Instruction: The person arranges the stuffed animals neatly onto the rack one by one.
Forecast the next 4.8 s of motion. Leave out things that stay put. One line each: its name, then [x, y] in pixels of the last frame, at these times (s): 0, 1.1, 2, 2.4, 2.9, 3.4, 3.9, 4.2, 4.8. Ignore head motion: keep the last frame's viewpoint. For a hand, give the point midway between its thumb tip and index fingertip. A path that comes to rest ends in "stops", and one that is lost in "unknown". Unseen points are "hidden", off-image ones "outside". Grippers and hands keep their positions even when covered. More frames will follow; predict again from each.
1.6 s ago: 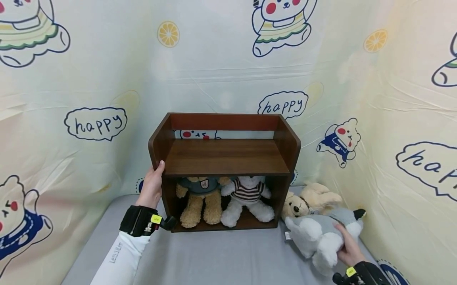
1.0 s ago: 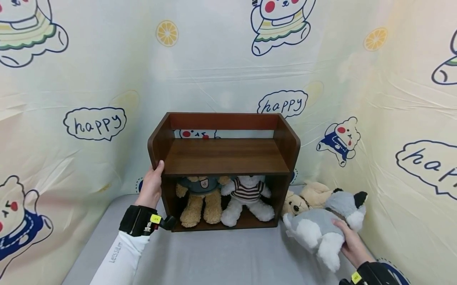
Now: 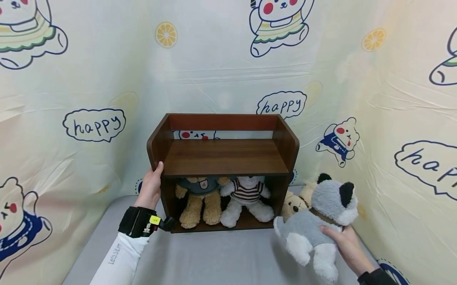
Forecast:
gray and white plush husky: [320, 223] [307, 199] [298, 174] [290, 164] [281, 149] [269, 140] [256, 135] [251, 134] [241, 135]
right hand: [318, 220] [309, 196] [298, 172] [290, 162] [279, 147] [265, 137] [254, 131] [246, 131] [235, 131]

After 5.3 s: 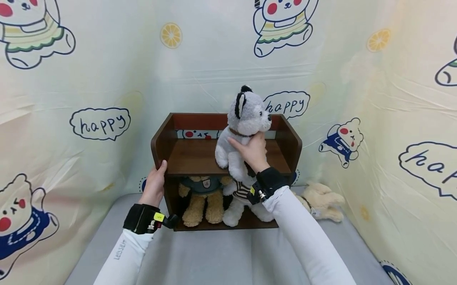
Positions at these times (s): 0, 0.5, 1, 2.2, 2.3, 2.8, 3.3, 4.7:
gray and white plush husky: [240, 133] [230, 133] [215, 131] [190, 130] stops
right hand: [237, 131] [233, 135] [223, 140] [201, 149] [200, 149] [202, 158] [200, 176] [244, 216]

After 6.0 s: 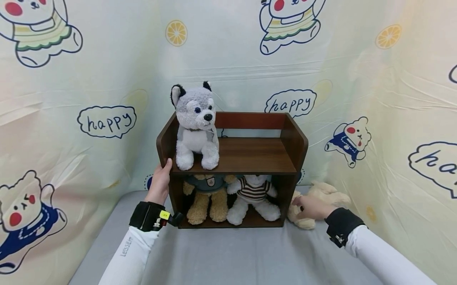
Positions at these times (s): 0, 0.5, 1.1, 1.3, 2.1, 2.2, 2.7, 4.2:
cream plush puppy: [319, 202] [319, 202] [319, 202] [319, 202] [315, 206] [315, 206] [315, 206] [318, 215]
right hand: [288, 213] [296, 202] [304, 196] [305, 198] [306, 205] [306, 205] [305, 204] [304, 219]

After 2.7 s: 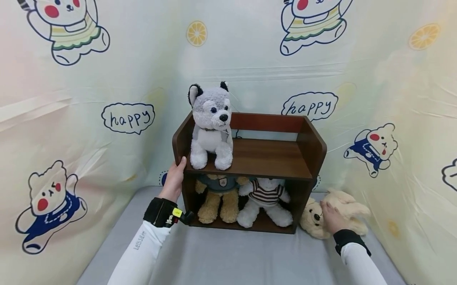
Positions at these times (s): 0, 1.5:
cream plush puppy: [331, 215] [335, 224]
right hand: [320, 212] [318, 227]

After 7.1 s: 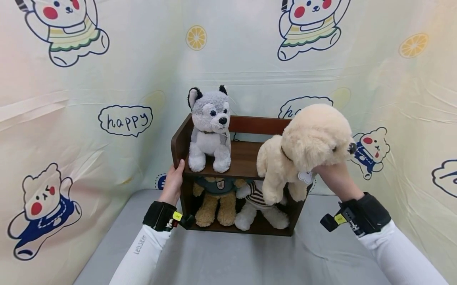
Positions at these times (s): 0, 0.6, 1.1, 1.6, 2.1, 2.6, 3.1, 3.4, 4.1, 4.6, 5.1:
cream plush puppy: hidden [294, 136] [286, 132] [280, 131] [276, 132] [276, 132] stops

